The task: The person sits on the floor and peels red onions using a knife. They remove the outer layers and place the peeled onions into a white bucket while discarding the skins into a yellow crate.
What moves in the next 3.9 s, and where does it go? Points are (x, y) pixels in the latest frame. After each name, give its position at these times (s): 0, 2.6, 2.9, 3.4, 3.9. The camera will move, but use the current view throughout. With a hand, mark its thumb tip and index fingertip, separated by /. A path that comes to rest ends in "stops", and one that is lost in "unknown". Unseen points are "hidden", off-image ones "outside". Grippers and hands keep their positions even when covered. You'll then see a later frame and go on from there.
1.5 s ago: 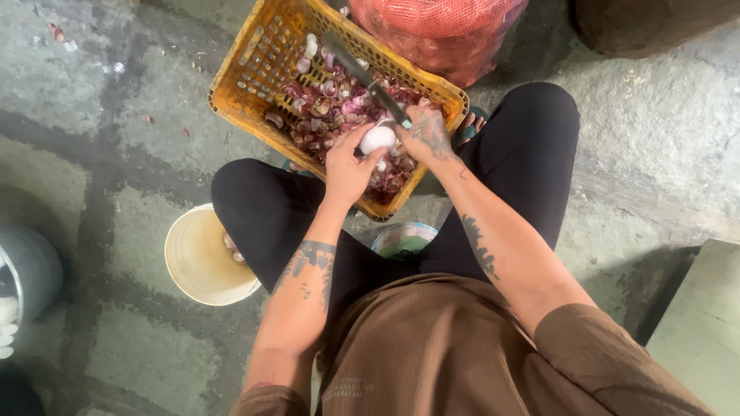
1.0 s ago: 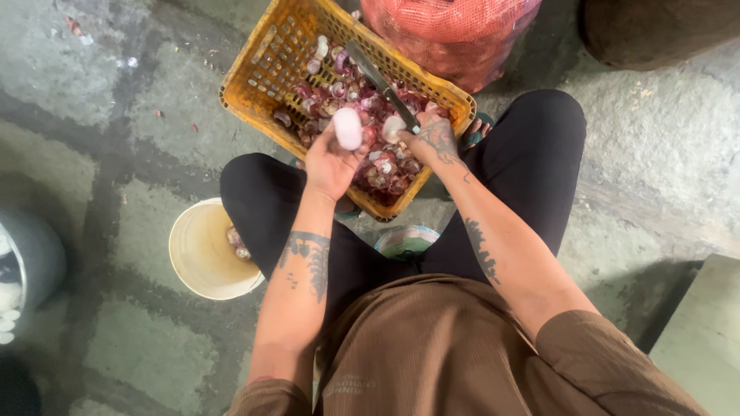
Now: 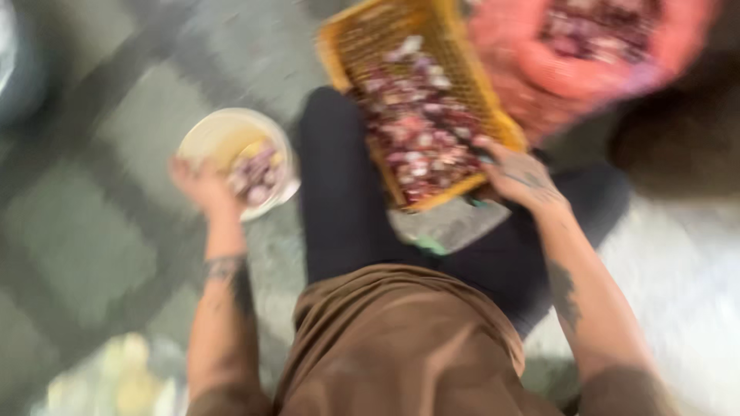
knife with light blue handle: hidden hidden (482, 105) (495, 77) (506, 41)
red onion: hidden (524, 38) (455, 65) (466, 69) (468, 73)
left hand: (209, 157)/(178, 150) (524, 55)/(540, 14) (469, 59)/(459, 53) (474, 51)/(468, 61) (459, 62)/(460, 68)
right hand: (484, 168)/(481, 146) (487, 138)/(488, 143) (499, 133)/(504, 135) (497, 106)/(503, 106) (483, 100)/(505, 82)

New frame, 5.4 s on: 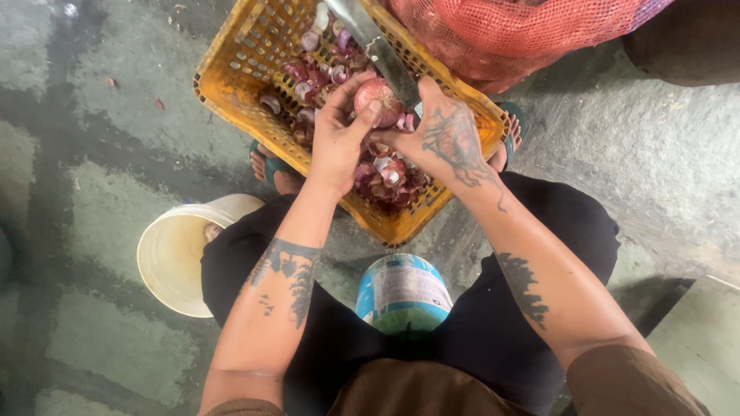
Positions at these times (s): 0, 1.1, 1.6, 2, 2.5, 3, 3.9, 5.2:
knife with light blue handle: (382, 53) (358, 58) (366, 62) (377, 49) (374, 56) (405, 63) (377, 55) (388, 78)
red onion: (377, 102) (362, 101) (376, 115) (383, 103) (338, 94) (341, 91) (385, 93) (379, 112)
left hand: (377, 106)/(373, 75) (373, 99)/(348, 73) (347, 80)/(374, 70) (378, 106)/(374, 66) (300, 75)/(333, 84) (324, 83)/(334, 65) (391, 97)/(379, 64) (360, 91)/(388, 100)
right hand: (376, 138)/(413, 95) (377, 121)/(407, 110) (372, 141)/(396, 101) (392, 111)/(392, 113) (391, 112)/(409, 104) (399, 115)/(423, 86) (387, 124)/(412, 100) (393, 123)/(402, 94)

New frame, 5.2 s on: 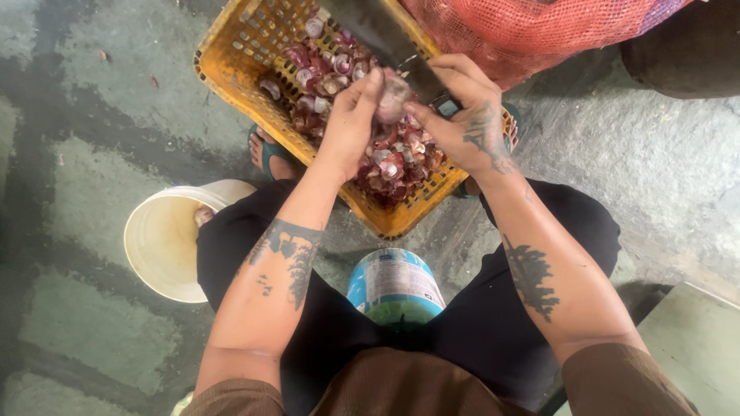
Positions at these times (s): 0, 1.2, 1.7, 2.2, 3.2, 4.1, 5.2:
knife with light blue handle: (405, 60) (385, 35) (408, 48) (361, 61) (398, 37) (394, 69) (433, 46)
red onion: (390, 97) (391, 79) (399, 80) (393, 77) (397, 80) (389, 77) (394, 86)
left hand: (373, 73)/(400, 86) (397, 93)/(393, 54) (402, 101)/(398, 52) (396, 92)/(394, 53) (399, 99)/(395, 55) (399, 97)/(378, 53) (404, 100)/(389, 59)
right hand: (406, 107)/(418, 77) (429, 77)/(431, 71) (433, 67)/(439, 62) (425, 90)/(429, 78) (433, 77)/(440, 62) (425, 94)/(425, 79) (443, 77)/(456, 60)

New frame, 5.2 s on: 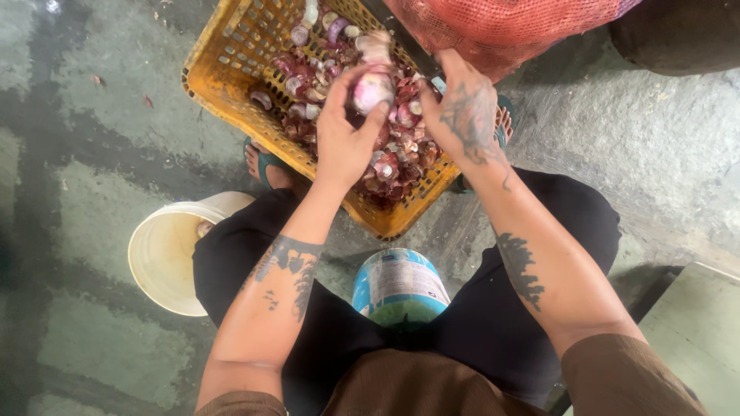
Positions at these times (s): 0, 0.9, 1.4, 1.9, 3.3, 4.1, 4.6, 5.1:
knife with light blue handle: (410, 49) (400, 52) (348, 73) (383, 74) (406, 58) (348, 73) (400, 60) (412, 55)
left hand: (385, 105)/(367, 65) (386, 113)/(369, 76) (379, 105)/(359, 84) (384, 101)/(366, 77) (377, 98)/(357, 59) (380, 100)/(359, 66) (382, 104)/(364, 62) (383, 116)/(373, 66)
right hand: (423, 79)/(434, 62) (405, 81)/(416, 75) (406, 100)/(401, 84) (403, 93)/(403, 82) (413, 83)/(420, 74) (409, 92)/(406, 79) (411, 83)/(414, 69) (413, 78)/(427, 62)

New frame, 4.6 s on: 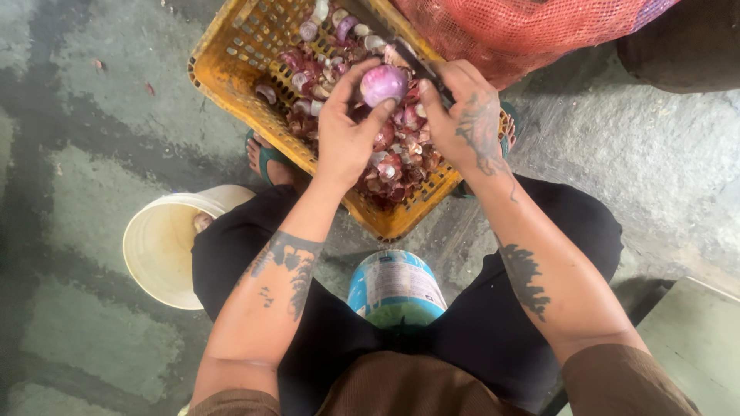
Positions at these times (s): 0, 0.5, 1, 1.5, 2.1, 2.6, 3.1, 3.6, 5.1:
knife with light blue handle: (414, 60) (425, 55) (376, 55) (379, 79) (422, 47) (405, 67) (430, 71) (425, 55) (388, 155)
red onion: (384, 86) (387, 95) (374, 87) (370, 85) (370, 79) (371, 82) (376, 89) (150, 82) hidden
left hand: (393, 104)/(377, 61) (394, 116)/(386, 65) (388, 104)/(370, 63) (384, 105)/(365, 63) (379, 100)/(357, 57) (381, 103)/(363, 59) (353, 92)/(370, 64) (111, 80)/(138, 56) outside
right hand: (423, 83)/(427, 69) (425, 79)/(439, 63) (417, 94)/(419, 83) (416, 98)/(413, 85) (435, 77)/(441, 82) (423, 91)/(423, 80) (418, 87)/(416, 73) (417, 80)/(426, 70) (423, 149)/(420, 150)

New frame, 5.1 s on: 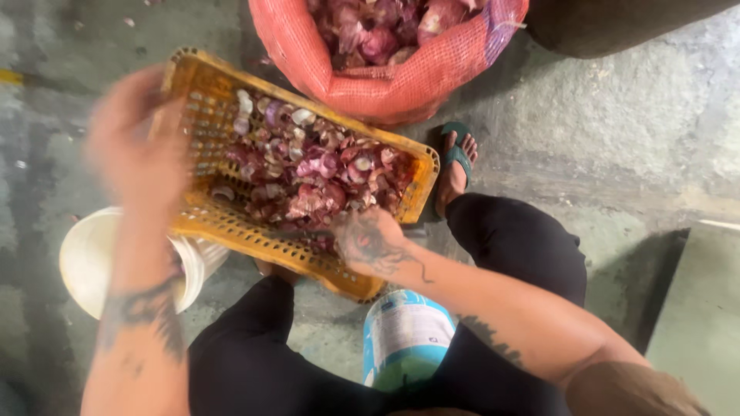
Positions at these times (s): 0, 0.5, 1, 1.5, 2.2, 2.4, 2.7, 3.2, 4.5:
knife with light blue handle: (324, 233) (408, 232) (318, 208) (293, 151) (325, 164) (321, 168) (340, 152) (337, 161) (275, 140)
red onion: hidden hidden (273, 51) (277, 188) (309, 196) (308, 196) (321, 186) (315, 187) (292, 182)
left hand: (177, 118)/(163, 93) (430, 48)/(443, 36) (306, 81)/(267, 24) (248, 180)/(273, 168) (270, 177)/(281, 162) (302, 185)/(296, 185) (274, 173)/(287, 179) (290, 192)/(300, 156) (298, 183)/(276, 160)
right hand: (355, 217)/(351, 219) (354, 219)/(340, 217) (351, 215)/(356, 201) (304, 207)/(325, 159) (320, 215)/(316, 168) (319, 212)/(317, 175) (325, 192)/(330, 167) (326, 193)/(324, 162) (318, 204)/(337, 192)

